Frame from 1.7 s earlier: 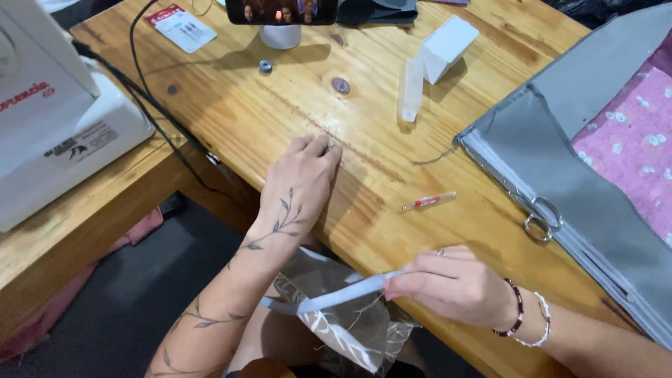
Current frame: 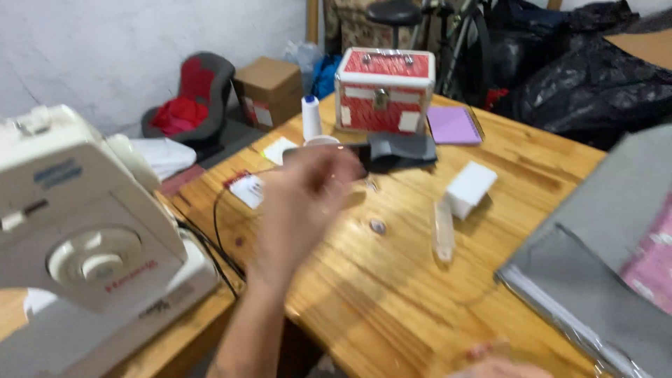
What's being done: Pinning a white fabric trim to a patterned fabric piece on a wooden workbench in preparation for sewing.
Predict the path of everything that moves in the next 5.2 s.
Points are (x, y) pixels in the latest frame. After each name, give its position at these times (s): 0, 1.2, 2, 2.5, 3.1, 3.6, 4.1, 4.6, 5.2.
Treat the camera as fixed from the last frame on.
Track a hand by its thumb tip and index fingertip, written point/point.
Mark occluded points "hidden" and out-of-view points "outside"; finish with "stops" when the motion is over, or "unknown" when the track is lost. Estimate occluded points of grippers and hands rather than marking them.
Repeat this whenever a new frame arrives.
left hand: (351, 178)/(354, 169) outside outside outside outside outside outside outside outside

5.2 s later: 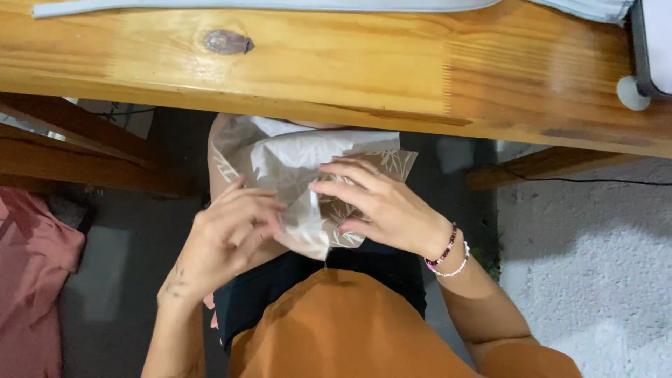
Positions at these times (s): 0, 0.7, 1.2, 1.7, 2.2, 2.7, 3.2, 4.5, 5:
tan fabric with white leaf pattern: (310, 184) (281, 194) (254, 196) (250, 210) (268, 185) (290, 191) (312, 179) (354, 185) (294, 111)
left hand: (277, 230)/(274, 228) (199, 181)/(218, 179) (165, 209)/(113, 168) (99, 252)/(110, 250) (187, 209)/(223, 196) (188, 176)/(219, 182) (253, 183)/(244, 179) (163, 201)/(158, 202) outside
right hand: (341, 227)/(314, 187) (332, 205)/(336, 178) (297, 189)/(301, 155) (338, 150)/(343, 156) (274, 201)/(274, 181) (319, 200)/(320, 211) (374, 120)/(388, 107) outside outside

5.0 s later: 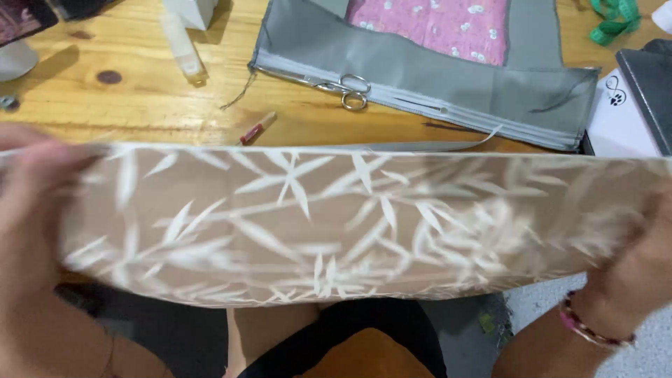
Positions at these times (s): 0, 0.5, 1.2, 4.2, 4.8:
pale grey-white zipper tape trim: (352, 147) (352, 147) (332, 141) (363, 199) (367, 166)
tan fabric with white leaf pattern: (341, 226) (351, 212) (345, 208) (364, 225) (364, 225)
translucent plastic pin container: hidden hidden hidden outside (297, 94)
left hand: (79, 146)/(60, 168) (248, 131)/(254, 132) (339, 185)/(331, 159) (307, 185)/(313, 178) (316, 166)/(307, 168)
right hand: (667, 191)/(658, 181) (510, 158)/(516, 159) (393, 137)/(397, 132) outside (287, 107)/(303, 61)

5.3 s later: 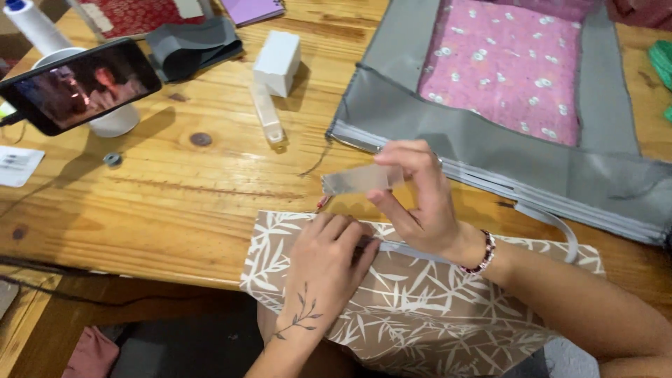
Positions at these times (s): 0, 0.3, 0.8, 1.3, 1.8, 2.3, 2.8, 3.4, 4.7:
pale grey-white zipper tape trim: (425, 253) (413, 248) (418, 246) (418, 246) (418, 246) (418, 246) (418, 246) (411, 261) (365, 262)
tan fabric with white leaf pattern: (415, 294) (415, 294) (415, 294) (415, 294) (415, 294) (415, 294) (415, 294) (415, 294) (427, 311)
translucent plastic pin container: (362, 180) (271, 157) (250, 199) (249, 195) (253, 191) (204, 176) (210, 179) stops
small bunch of sewing pins: hidden hidden hidden hidden (274, 176) (282, 178) (282, 179) (290, 181) (290, 181)
left hand: (379, 240)/(364, 238) (372, 239)/(362, 238) (248, 209)/(242, 182) (245, 191)/(260, 178) (257, 201)/(247, 173) (221, 180)/(188, 153) (218, 198)/(169, 178) (290, 233)/(289, 229) (319, 295)/(306, 276)
right hand: (372, 190)/(379, 158) (276, 162)/(278, 131) (270, 181)/(256, 167) (272, 188)/(263, 175) (277, 171)/(268, 163) (285, 171)/(278, 174) (284, 183)/(276, 182) (336, 209)/(332, 218) (370, 266)/(367, 274)

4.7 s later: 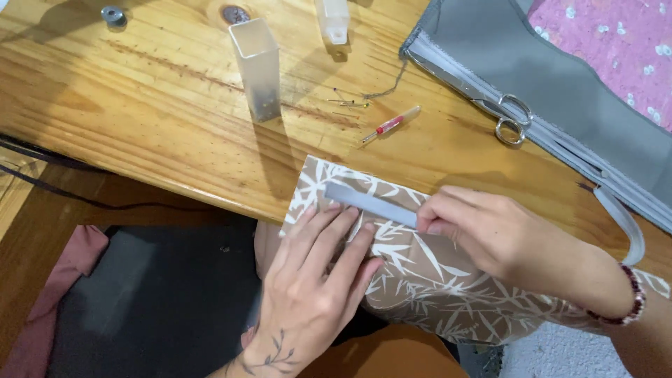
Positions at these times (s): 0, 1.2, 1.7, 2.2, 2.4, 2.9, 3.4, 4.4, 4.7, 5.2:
pale grey-white zipper tape trim: (415, 218) (405, 198) (412, 200) (431, 206) (453, 215) (479, 229) (481, 230) (476, 219) (525, 234) (581, 243)
tan fabric with white leaf pattern: (446, 273) (429, 237) (431, 238) (465, 256) (475, 261) (476, 266) (472, 271) (482, 262) (528, 267) (586, 267)
left hand: (383, 255)/(371, 229) (398, 251)/(361, 173) (398, 251)/(365, 172) (418, 263)/(391, 179) (420, 262)/(395, 181) (411, 262)/(386, 181) (397, 257)/(374, 180) (624, 321)/(638, 281) (639, 314)/(652, 282) (647, 315)/(648, 288)
right hand: (436, 228)/(429, 236) (427, 204)/(419, 207) (431, 204)/(424, 205) (450, 214)/(449, 220) (468, 229)/(476, 231) (572, 273)/(577, 273) (615, 273)/(624, 272) (664, 289)/(646, 283) outside outside

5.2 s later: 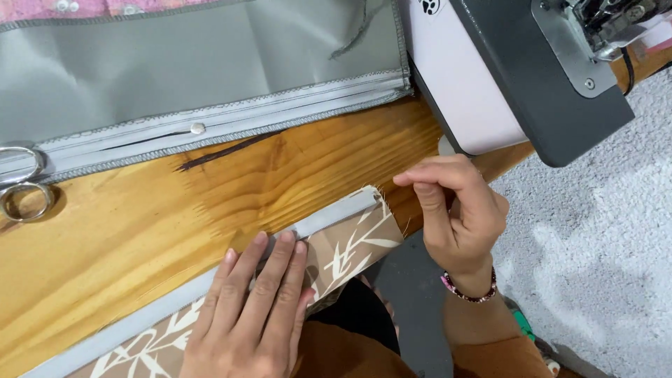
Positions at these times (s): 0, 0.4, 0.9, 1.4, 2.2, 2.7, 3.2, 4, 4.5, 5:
pale grey-white zipper tape trim: (147, 314) (157, 306) (154, 313) (140, 325) (130, 334) (143, 325) (140, 323) (135, 327) (124, 335) (121, 337)
tan fabric with white leaf pattern: (163, 347) (172, 337) (169, 342) (152, 363) (150, 369) (165, 359) (163, 358) (158, 364) (147, 369) (149, 369)
left hand: (310, 287)/(304, 244) (323, 294)/(313, 239) (322, 289)/(311, 241) (326, 288)/(309, 248) (389, 276)/(340, 217) (380, 255)/(348, 205) (379, 256)/(350, 204) (376, 257)/(348, 203) (368, 255)/(338, 213) (365, 255)/(333, 214)
right hand: (423, 178)/(412, 175) (408, 198)/(403, 199) (390, 208)/(382, 206) (389, 205)/(383, 204) (386, 204)/(376, 199) (404, 171)/(387, 177) (393, 183)/(380, 184) (385, 189)/(371, 192) (373, 190)/(368, 199) (364, 190)/(355, 199)

